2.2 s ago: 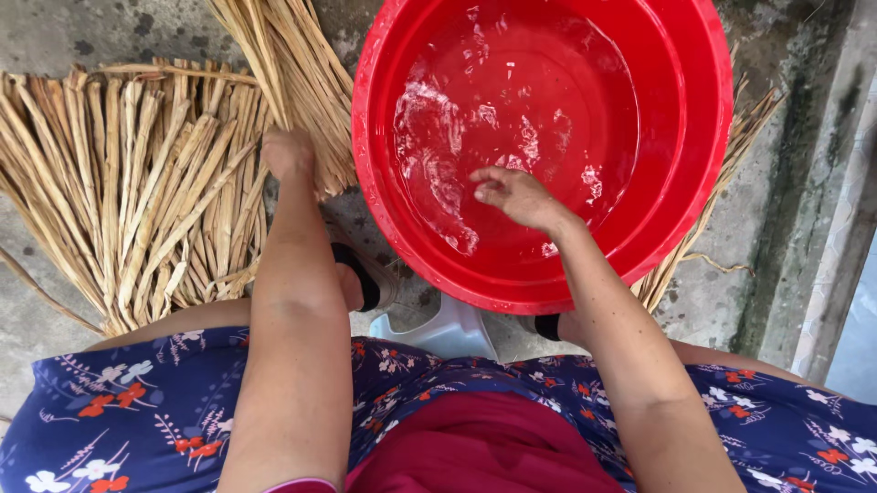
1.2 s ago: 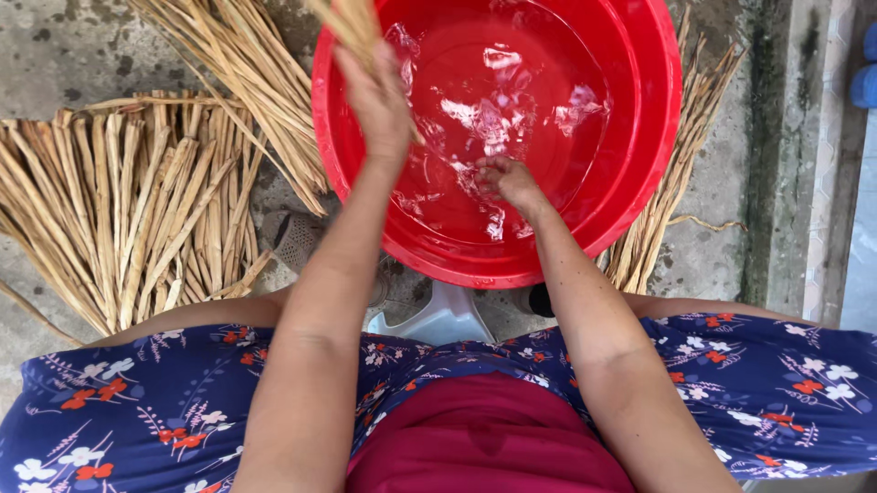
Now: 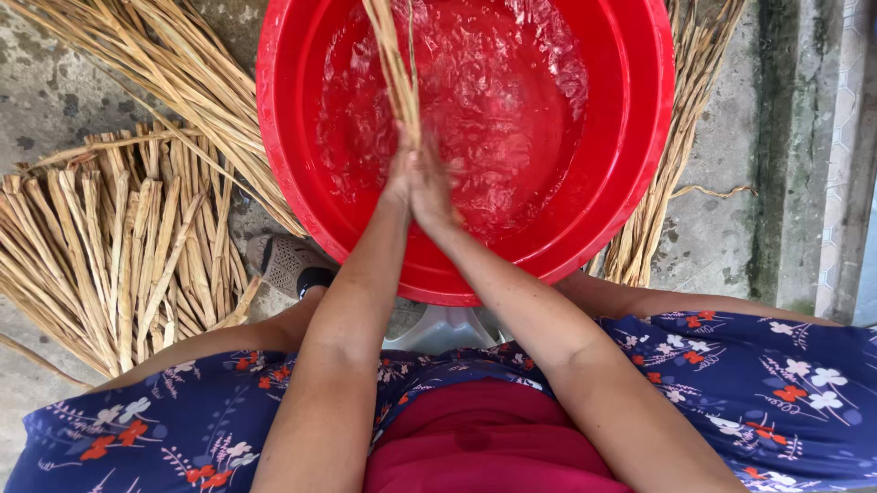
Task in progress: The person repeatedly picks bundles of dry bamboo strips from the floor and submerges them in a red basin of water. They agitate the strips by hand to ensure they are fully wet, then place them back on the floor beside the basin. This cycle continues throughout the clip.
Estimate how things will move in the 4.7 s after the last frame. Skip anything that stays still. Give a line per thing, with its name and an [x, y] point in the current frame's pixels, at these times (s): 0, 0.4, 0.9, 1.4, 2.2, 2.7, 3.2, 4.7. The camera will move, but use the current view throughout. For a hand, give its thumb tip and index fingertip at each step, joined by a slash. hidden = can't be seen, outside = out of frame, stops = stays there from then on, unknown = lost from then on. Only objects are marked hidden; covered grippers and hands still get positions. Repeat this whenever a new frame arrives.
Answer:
small bundle of bamboo strips: [395, 68] [434, 76] [482, 110] [468, 119] [487, 123] [415, 130] [434, 135] [491, 73]
left hand: [399, 128]/[427, 133] [443, 132]/[431, 131] [451, 148]/[464, 155] [452, 148]/[475, 164] [495, 234]/[488, 220] [414, 132]/[421, 123] [443, 151]/[458, 151] [504, 61]/[514, 59]
right hand: [414, 151]/[406, 137] [474, 122]/[466, 126] [459, 141]/[451, 144] [473, 125]/[474, 117] [468, 136]/[480, 117] [409, 134]/[421, 109] [436, 145]/[436, 132] [554, 46]/[505, 43]

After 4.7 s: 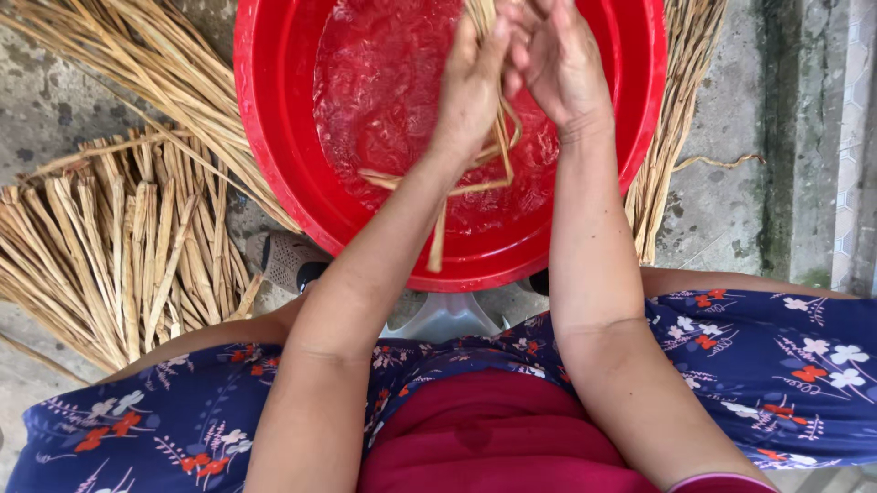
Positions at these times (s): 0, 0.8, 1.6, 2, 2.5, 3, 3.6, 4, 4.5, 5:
small bundle of bamboo strips: [486, 41] [448, 93] [446, 69] [433, 64] [483, 107] [507, 122] [450, 85] [417, 57] [482, 104] [402, 67]
left hand: [500, 27]/[509, 24] [450, 156]/[450, 155] [430, 170]/[429, 151] [457, 178]/[458, 188] [392, 180]/[399, 179] [468, 219]/[453, 233] [423, 186]/[417, 206] [325, 131]/[318, 155] [458, 210]/[449, 215] [390, 154]/[382, 156]
right hand: [553, 5]/[500, 7] [446, 159]/[459, 144] [474, 142]/[465, 124] [426, 131]/[423, 130] [569, 49]/[526, 52] [511, 80]/[508, 80] [411, 106]/[404, 100] [575, 58]/[540, 71] [485, 70]/[469, 74] [424, 137]/[425, 127]

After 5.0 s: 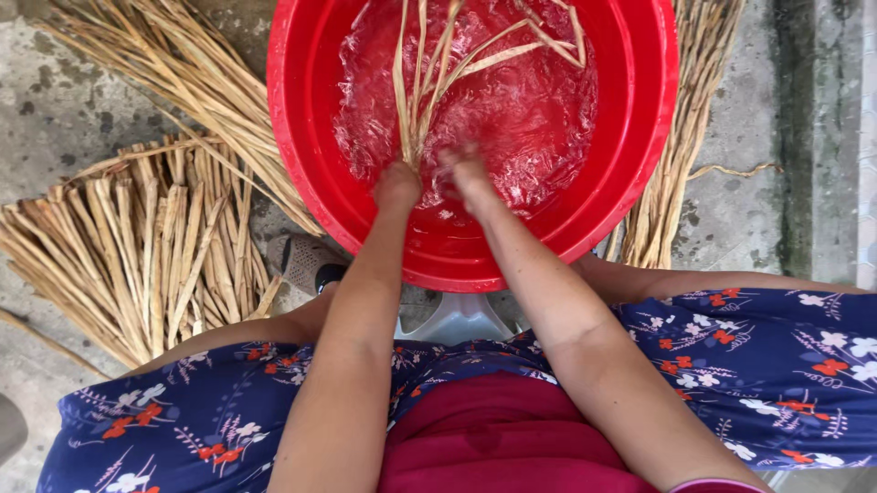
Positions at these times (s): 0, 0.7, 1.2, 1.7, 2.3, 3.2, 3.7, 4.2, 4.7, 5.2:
small bundle of bamboo strips: [428, 89] [458, 107] [481, 114] [522, 145] [469, 114] [485, 87] [461, 129] [576, 142] [667, 153] hidden
left hand: [413, 170]/[404, 172] [476, 195]/[475, 204] [387, 198]/[383, 204] [485, 252]/[467, 263] [423, 195]/[410, 187] [454, 153]/[454, 166] [356, 64]/[365, 64] [388, 1]/outside [347, 51]/[353, 39] unknown
right hand: [447, 155]/[448, 145] [443, 152]/[440, 152] [602, 74]/[553, 71] [537, 114]/[526, 109] [432, 160]/[431, 144] [436, 174]/[433, 187] [561, 182]/[569, 188] outside [681, 231]/[682, 235] [728, 134]/[723, 96]

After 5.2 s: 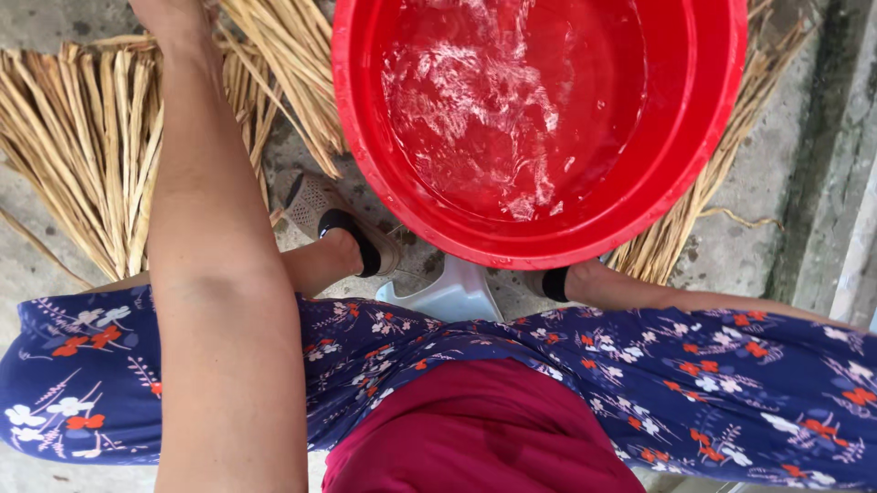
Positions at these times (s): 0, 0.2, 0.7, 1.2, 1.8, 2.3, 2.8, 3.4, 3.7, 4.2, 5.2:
small bundle of bamboo strips: hidden hidden hidden [268, 67] [377, 58] [480, 51] [453, 50] [489, 65] [496, 69] [500, 68] [494, 75]
right hand: [756, 169]/[759, 134] [747, 129]/[740, 74] [736, 153]/[732, 115] [741, 153]/[738, 120] [721, 162]/[730, 125] [561, 124]/[565, 105] [448, 126]/[446, 117] [484, 134]/[472, 138] [473, 132]/[463, 123] [533, 114]/[532, 121] [499, 110]/[500, 88]

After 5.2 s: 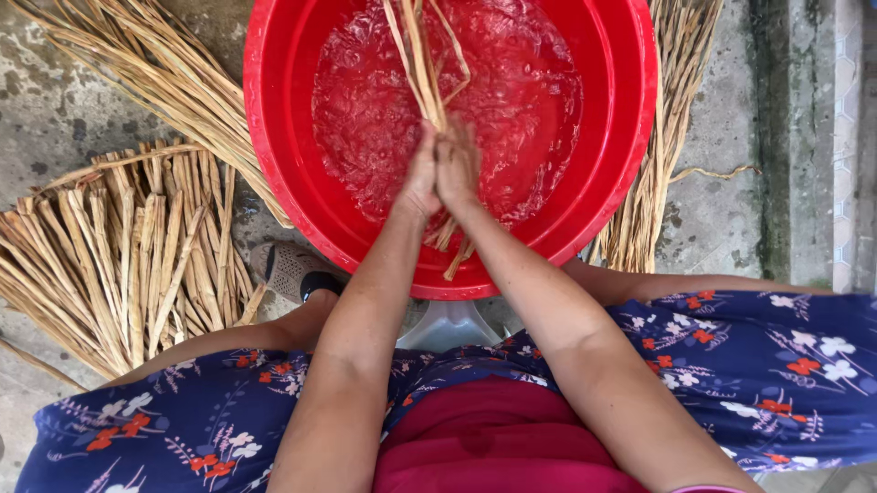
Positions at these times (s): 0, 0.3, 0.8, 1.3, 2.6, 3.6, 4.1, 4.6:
small bundle of bamboo strips: [428, 93] [414, 94] [451, 121] [491, 147] [474, 157] [399, 74] [390, 98] [401, 108]
left hand: [421, 118]/[458, 122] [426, 116]/[448, 117] [469, 174]/[473, 183] [457, 192]/[460, 195] [469, 202]/[462, 218] [413, 43]/[429, 40] [434, 155]/[423, 155] [422, 160]/[422, 158]
right hand: [442, 125]/[439, 103] [426, 135]/[430, 107] [447, 144]/[451, 133] [578, 87]/[533, 92] [472, 123]/[460, 120] [494, 24]/[448, 7] [428, 176]/[425, 171] [427, 166]/[433, 162]

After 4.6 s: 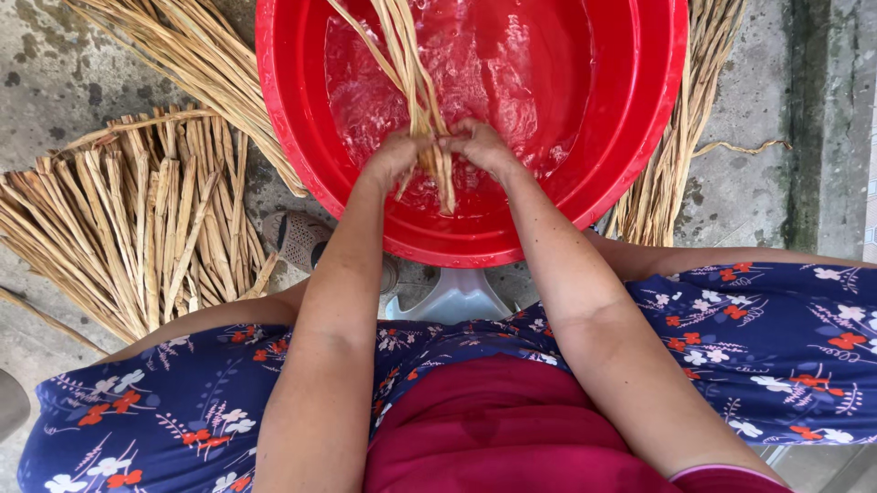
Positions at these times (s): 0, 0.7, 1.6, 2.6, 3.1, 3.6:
small bundle of bamboo strips: [415, 79] [426, 95] [418, 62] [454, 75] [517, 117] [442, 36]
left hand: [435, 134]/[435, 133] [440, 173]/[448, 170] [408, 151]/[411, 138] [354, 170]/[357, 149] [469, 229]/[451, 244] [391, 122]/[385, 113]
right hand: [441, 141]/[446, 137] [460, 187]/[456, 183] [495, 124]/[492, 115] [547, 25]/[507, 44] [526, 85]/[514, 77] [458, 83]/[453, 88]

